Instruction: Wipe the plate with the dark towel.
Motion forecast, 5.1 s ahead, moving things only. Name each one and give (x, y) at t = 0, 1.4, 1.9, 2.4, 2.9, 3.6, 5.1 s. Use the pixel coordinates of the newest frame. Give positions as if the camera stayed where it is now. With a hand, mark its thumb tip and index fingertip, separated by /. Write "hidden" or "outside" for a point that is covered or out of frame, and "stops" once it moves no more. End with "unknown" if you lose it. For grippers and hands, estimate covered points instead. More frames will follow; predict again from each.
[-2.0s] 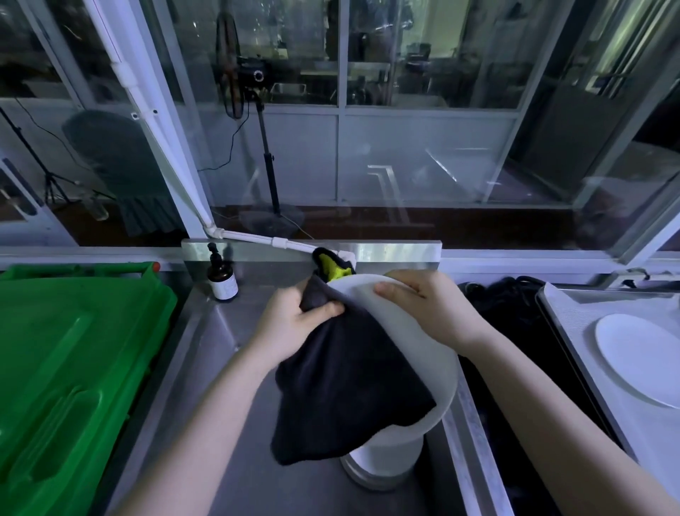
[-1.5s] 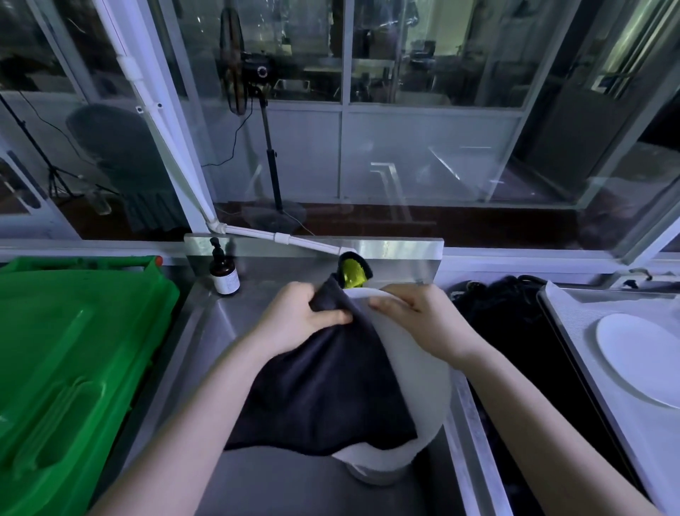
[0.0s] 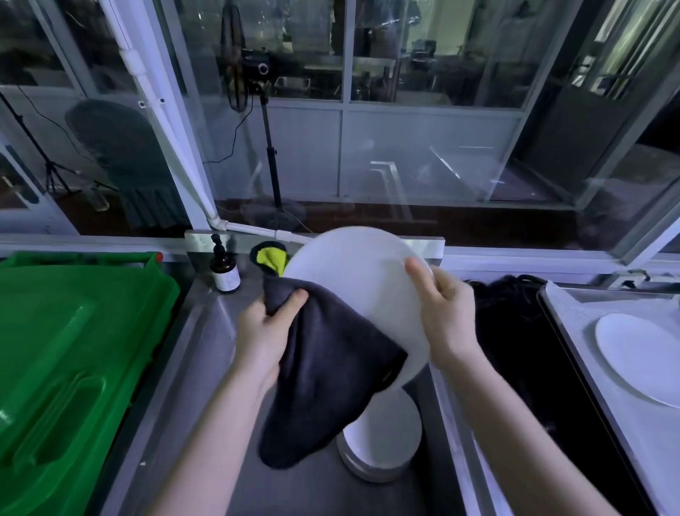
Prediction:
dark towel with yellow underside: (319, 367) (336, 366) (318, 369) (327, 365) (316, 367) (322, 360) (295, 362)
white plate: (356, 309) (356, 302) (379, 356) (348, 309) (363, 336) (382, 349) (350, 314)
left hand: (302, 287)/(301, 295) (296, 289)/(300, 305) (347, 303)/(339, 298) (292, 288)/(295, 298) (317, 292)/(313, 296) (344, 295)/(342, 290) (289, 281)/(290, 288)
right hand: (405, 259)/(436, 299) (412, 274)/(399, 298) (359, 286)/(388, 296) (396, 273)/(392, 274) (384, 265)/(411, 299) (369, 278)/(400, 299) (373, 362)/(354, 331)

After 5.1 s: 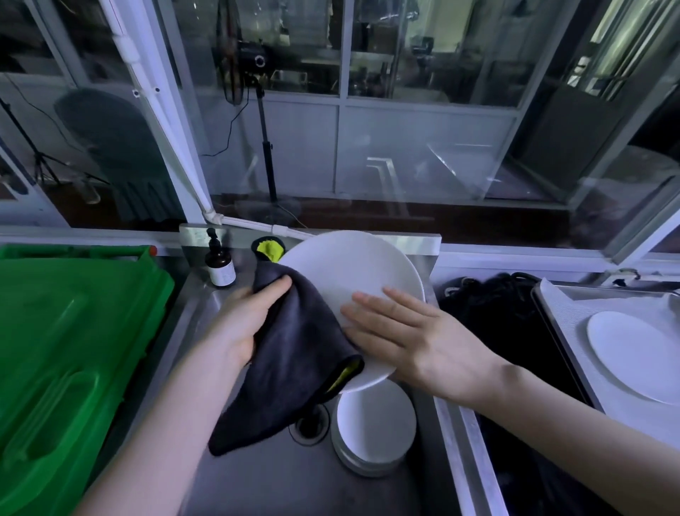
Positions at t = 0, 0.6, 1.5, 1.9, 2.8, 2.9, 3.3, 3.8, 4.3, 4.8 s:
dark towel with yellow underside: (292, 356) (266, 277) (332, 289) (317, 284) (332, 340) (334, 327) (386, 374) (361, 366) (325, 346) (339, 331)
white plate: (348, 309) (361, 316) (374, 311) (378, 309) (378, 282) (391, 279) (365, 288) (385, 313) stops
left hand: (287, 276)/(288, 282) (264, 260)/(266, 268) (369, 306)/(373, 263) (316, 294)/(323, 271) (376, 350)/(380, 311) (347, 344)/(344, 303) (400, 322)/(405, 281) (343, 272)/(337, 264) (360, 291)/(353, 262) (368, 297)/(364, 262)
right hand: (371, 357)/(352, 326) (376, 309)/(370, 315) (426, 251)/(379, 288) (411, 264)/(396, 275) (442, 267)/(446, 242) (458, 260)/(464, 236) (426, 268)/(423, 241) (422, 279)/(418, 255) (431, 277)/(424, 255) (437, 276)/(430, 254)

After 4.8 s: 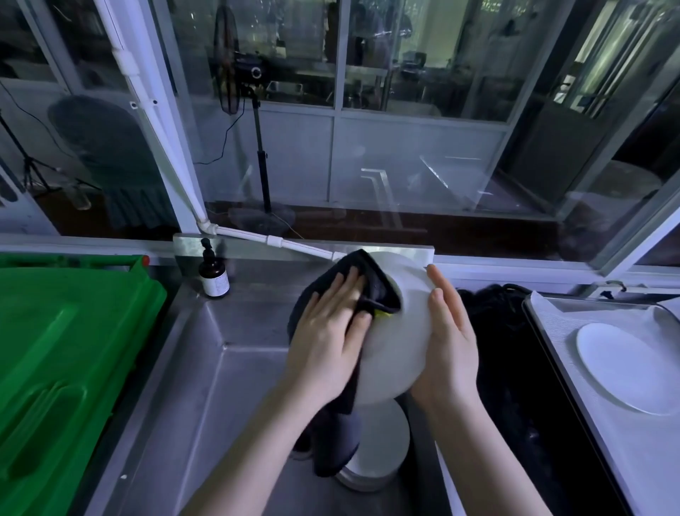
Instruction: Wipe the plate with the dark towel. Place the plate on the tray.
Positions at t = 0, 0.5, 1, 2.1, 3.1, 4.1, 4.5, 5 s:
dark towel with yellow underside: (335, 346) (342, 331) (341, 373) (451, 456) (604, 407) (586, 403) (591, 407) (576, 416)
white plate: (380, 328) (384, 331) (426, 353) (506, 370) (648, 372) (607, 373) (608, 372) (614, 365)
left hand: (364, 311)/(360, 276) (390, 318)/(381, 276) (344, 314)/(341, 289) (474, 367)/(473, 369) (624, 364)/(640, 357) (592, 363)/(596, 362) (605, 368)/(599, 353) (573, 362)/(567, 344)
right hand: (431, 291)/(425, 269) (435, 297)/(431, 272) (455, 327)/(458, 300) (627, 408)/(622, 394) outside outside outside/(670, 385) (632, 373)/(618, 368)

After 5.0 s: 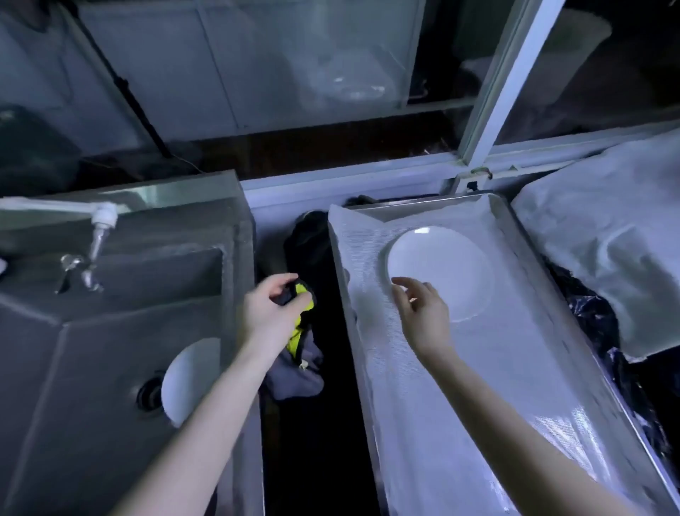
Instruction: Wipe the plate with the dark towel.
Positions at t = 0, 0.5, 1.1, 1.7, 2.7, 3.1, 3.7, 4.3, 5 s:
dark towel with yellow underside: (295, 356) (81, 442) (122, 433) (142, 433) (62, 425) outside outside outside outside
white plate: (193, 378) (193, 378) (193, 378) (192, 381) (117, 373) (53, 361) outside outside outside
left hand: (309, 293)/(300, 273) (81, 356)/(81, 355) (138, 392)/(133, 391) (155, 403)/(160, 398) (79, 382)/(80, 372) outside outside outside outside
right hand: (397, 287)/(391, 283) (176, 350)/(179, 345) (193, 381)/(222, 359) (210, 375)/(234, 348) (140, 358)/(148, 336) (77, 344)/(89, 321) outside outside outside

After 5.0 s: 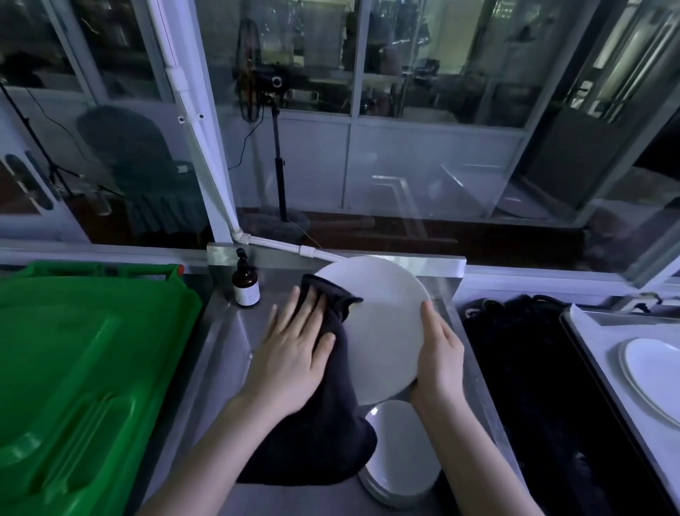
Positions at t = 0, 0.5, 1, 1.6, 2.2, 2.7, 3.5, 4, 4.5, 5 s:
dark towel with yellow underside: (317, 394) (355, 370) (369, 347) (378, 386) (392, 394) (371, 379) (379, 404) (374, 392) (382, 397) (377, 391)
white plate: (367, 330) (398, 333) (404, 337) (431, 376) (437, 393) (414, 346) (438, 405) (401, 351) (424, 361) (426, 372)
left hand: (329, 329)/(319, 292) (379, 308)/(371, 271) (424, 329)/(412, 282) (406, 313)/(388, 278) (412, 327)/(407, 302) (341, 308)/(343, 310) (389, 341)/(389, 329) (337, 322)/(338, 330) (353, 328)/(357, 333) (362, 321)/(359, 328)
right hand: (424, 299)/(402, 314) (435, 303)/(413, 314) (445, 303)/(423, 301) (435, 308)/(436, 330) (424, 317)/(432, 334) (454, 319)/(449, 315) (421, 320)/(462, 345) (452, 327)/(448, 338) (447, 292)/(475, 325) (443, 296)/(475, 331)

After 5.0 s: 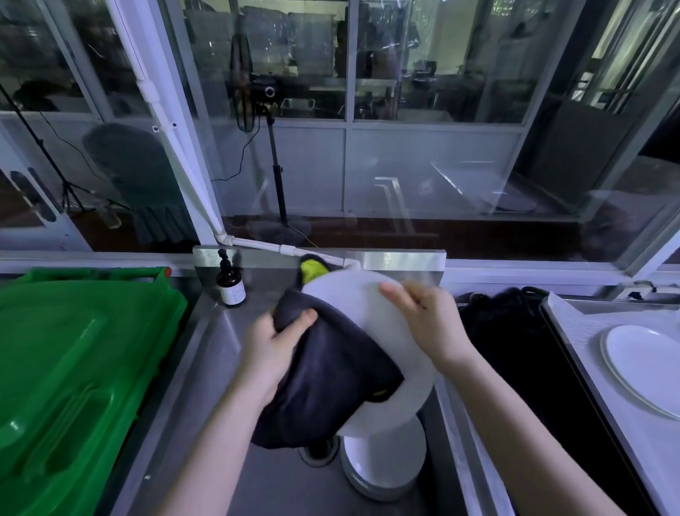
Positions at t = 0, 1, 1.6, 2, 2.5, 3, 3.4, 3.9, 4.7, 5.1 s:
dark towel with yellow underside: (324, 372) (328, 371) (318, 360) (313, 366) (329, 377) (314, 374) (316, 367) (284, 364) (326, 297) (317, 302)
white plate: (363, 351) (344, 322) (355, 327) (355, 344) (345, 332) (370, 361) (328, 314) (329, 321) (355, 321) (359, 323)
left hand: (310, 306)/(308, 314) (281, 308)/(291, 331) (296, 295)/(297, 310) (299, 304)/(298, 312) (289, 316)/(296, 328) (316, 312)/(314, 319) (268, 308)/(278, 335) (263, 292)/(273, 306) (351, 310)/(347, 270) (346, 304)/(344, 267)
right hand: (383, 279)/(412, 311) (397, 293)/(397, 330) (388, 262)/(420, 297) (376, 280)/(378, 284) (394, 281)/(395, 310) (369, 284)/(409, 306) (386, 298)/(384, 316) (375, 348)/(347, 339) (363, 307)/(352, 309) (370, 307)/(356, 298)

